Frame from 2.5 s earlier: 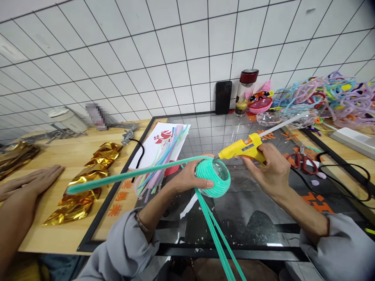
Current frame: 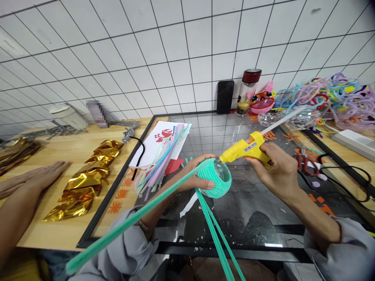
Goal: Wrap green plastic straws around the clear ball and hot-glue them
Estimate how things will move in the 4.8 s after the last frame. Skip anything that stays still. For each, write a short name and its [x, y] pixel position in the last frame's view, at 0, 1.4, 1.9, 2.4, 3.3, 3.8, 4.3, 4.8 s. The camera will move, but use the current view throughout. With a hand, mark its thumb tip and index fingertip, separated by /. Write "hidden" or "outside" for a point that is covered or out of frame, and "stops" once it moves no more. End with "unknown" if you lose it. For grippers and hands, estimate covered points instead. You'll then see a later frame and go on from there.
right hand: [247, 156]/[253, 154] [248, 156]/[253, 153] [247, 157]/[253, 153] [245, 157]/[252, 155] [249, 155]/[255, 158] [237, 164]/[235, 142] [224, 183]/[210, 180] [232, 178]/[218, 175]

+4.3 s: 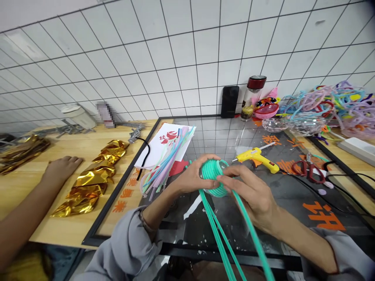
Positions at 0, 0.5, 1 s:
right hand: [230, 186]/[216, 182] [237, 181]/[223, 178] [236, 185]/[223, 181]

